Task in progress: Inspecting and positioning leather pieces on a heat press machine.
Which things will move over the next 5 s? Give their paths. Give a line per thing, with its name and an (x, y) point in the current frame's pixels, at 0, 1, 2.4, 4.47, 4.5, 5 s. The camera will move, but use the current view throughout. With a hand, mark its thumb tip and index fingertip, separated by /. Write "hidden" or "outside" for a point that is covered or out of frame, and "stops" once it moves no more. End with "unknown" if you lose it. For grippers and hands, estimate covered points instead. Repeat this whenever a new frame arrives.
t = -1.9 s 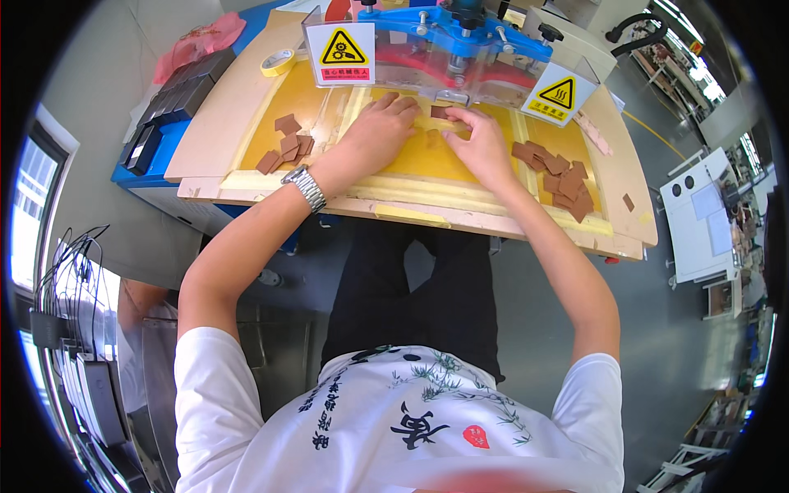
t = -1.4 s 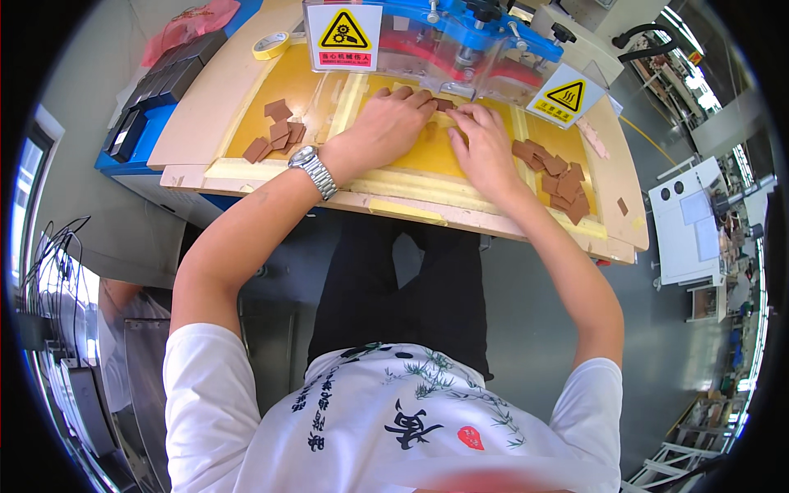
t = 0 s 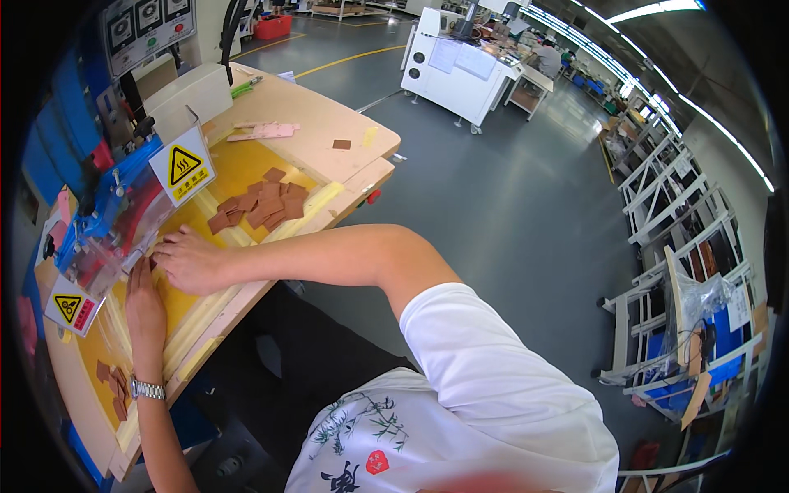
brown leather piece: hidden (117, 377) (170, 289) (171, 291) (174, 289) (169, 304)
left hand: (149, 283)/(144, 258) (112, 382)/(104, 373) (156, 288)/(161, 282) (178, 306)/(159, 284) (179, 305)/(160, 283) (174, 320)/(156, 298)
right hand: (169, 276)/(158, 259) (190, 303)/(184, 303) (180, 293)/(174, 277) (189, 300)/(170, 274) (191, 299)/(172, 273) (184, 311)/(166, 280)

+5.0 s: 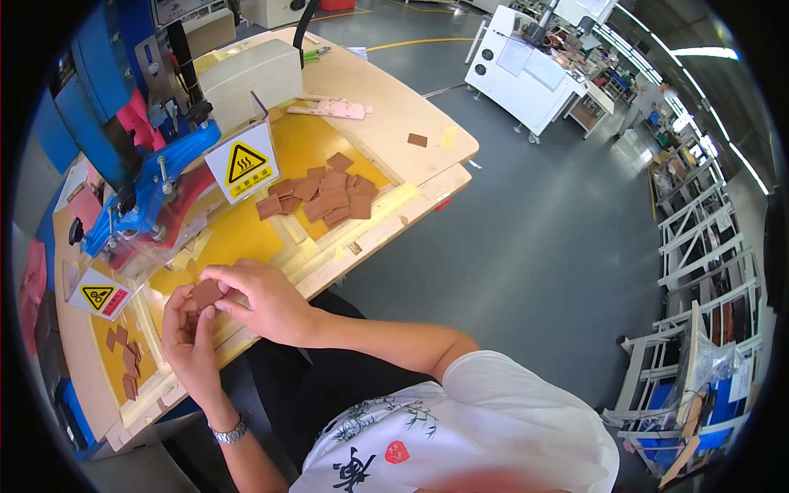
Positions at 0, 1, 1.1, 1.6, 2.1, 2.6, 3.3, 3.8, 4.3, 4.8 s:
brown leather piece: (207, 293) (223, 288) (223, 289) (220, 292) (219, 294) (219, 295) (217, 293) (217, 292) (205, 292) (202, 292)
left hand: (210, 309)/(192, 283) (225, 305)/(208, 280) unknown
right hand: (223, 303)/(207, 270) (235, 299)/(224, 271) (236, 301)/(225, 274) (234, 302)/(222, 276) (234, 306)/(221, 278) (233, 305)/(221, 278) (231, 303)/(217, 274) (229, 303)/(217, 272) (216, 308)/(204, 268) (217, 303)/(208, 265)

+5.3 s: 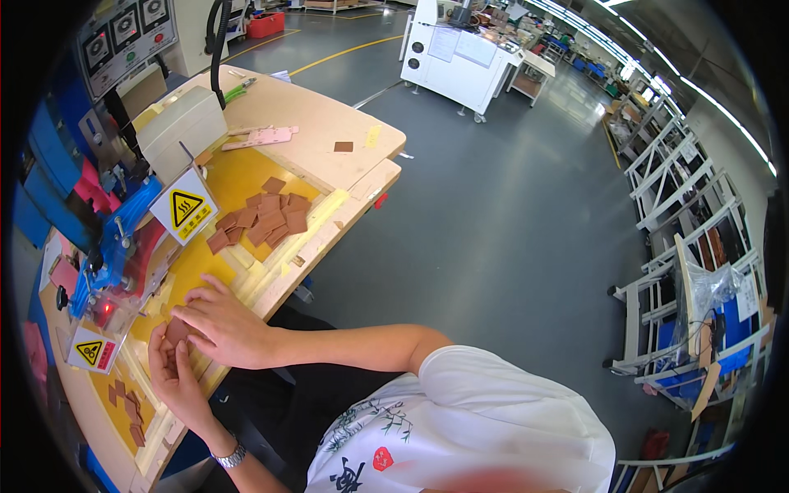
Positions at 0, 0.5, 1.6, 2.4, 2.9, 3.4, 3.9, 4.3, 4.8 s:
right hand: (192, 339)/(177, 308) (193, 338)/(176, 309) (195, 339)/(176, 308) (195, 340)/(177, 310) (194, 340)/(177, 307) (195, 340)/(176, 307) (194, 344)/(176, 306) (200, 373)/(171, 305) (201, 382)/(167, 303)

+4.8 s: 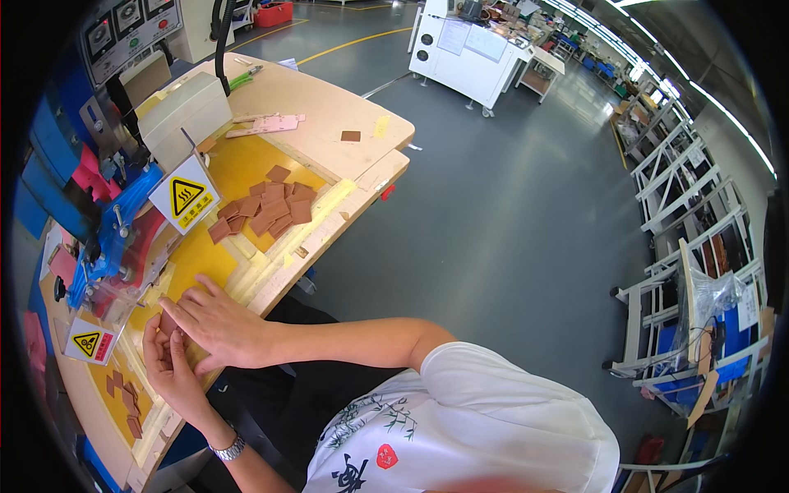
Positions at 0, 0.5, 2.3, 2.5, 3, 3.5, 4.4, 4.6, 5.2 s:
brown leather piece: hidden hidden (159, 271) (160, 268) (171, 259) hidden hidden hidden hidden
brown leather piece: (169, 323) (166, 325) (162, 327) (164, 328) (165, 328) (172, 305) (161, 266) stops
left hand: (174, 333)/(158, 315) (172, 335)/(156, 315) (172, 339)/(151, 326) (173, 339)/(152, 326) (174, 337)/(154, 323) (176, 319)/(160, 299) (162, 310)/(147, 290) (166, 293)/(153, 274) (163, 297)/(154, 273)
right hand: (200, 374)/(166, 293) (195, 370)/(164, 294) (169, 264)/(168, 257) (166, 260)/(167, 260) (178, 251)/(186, 253) (200, 306)/(180, 286) (177, 283)/(164, 259) (178, 285)/(163, 265) (181, 280)/(166, 260)

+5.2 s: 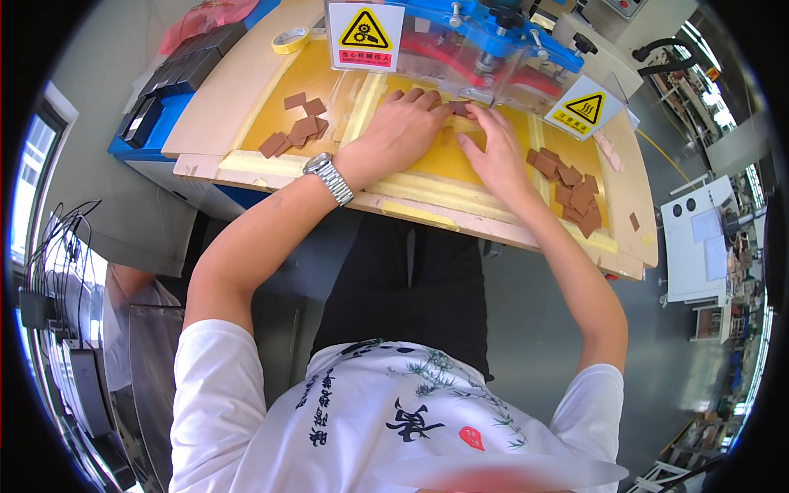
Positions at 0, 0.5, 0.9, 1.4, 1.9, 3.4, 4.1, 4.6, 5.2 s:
left hand: (435, 123)/(451, 104) (438, 126)/(451, 107) (438, 125)/(453, 104) (441, 123)/(454, 100) (430, 119)/(444, 102) (433, 115)/(445, 96) (277, 147)/(270, 134) (280, 142)/(280, 132) (265, 132)/(269, 121)
right hand: (461, 135)/(468, 111) (464, 139)/(470, 114) (465, 139)/(471, 117) (462, 127)/(474, 104) (465, 133)/(470, 112) (466, 132)/(466, 113) (478, 180)/(468, 172) (456, 175)/(449, 164) (460, 184)/(456, 171)

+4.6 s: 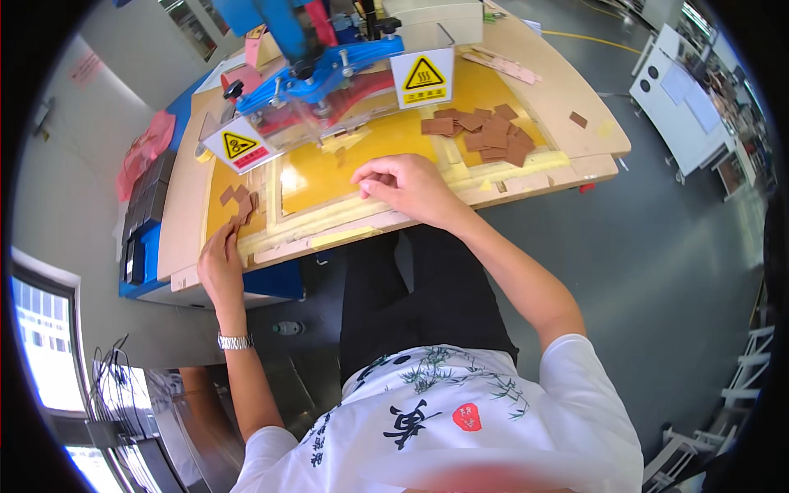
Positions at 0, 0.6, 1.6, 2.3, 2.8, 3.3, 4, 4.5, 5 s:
brown leather piece: (234, 224) (228, 228) hidden (249, 203) (249, 208) (250, 212) (251, 213) (249, 205) (355, 179)
left hand: (232, 233)/(229, 224) (218, 231)/(218, 220) (236, 190)/(237, 179) (236, 196)/(239, 184) (236, 198)/(239, 185) (236, 199)/(239, 188) (236, 199)/(239, 188) (237, 197)/(238, 186) (339, 176)/(342, 161)
right hand: (367, 186)/(361, 180) (371, 192)/(364, 183) (389, 167)/(376, 163) (387, 172)/(377, 166) (389, 174)/(379, 168) (385, 174)/(379, 170) (387, 174)/(378, 171) (385, 173)/(376, 168) (369, 176)/(358, 158)

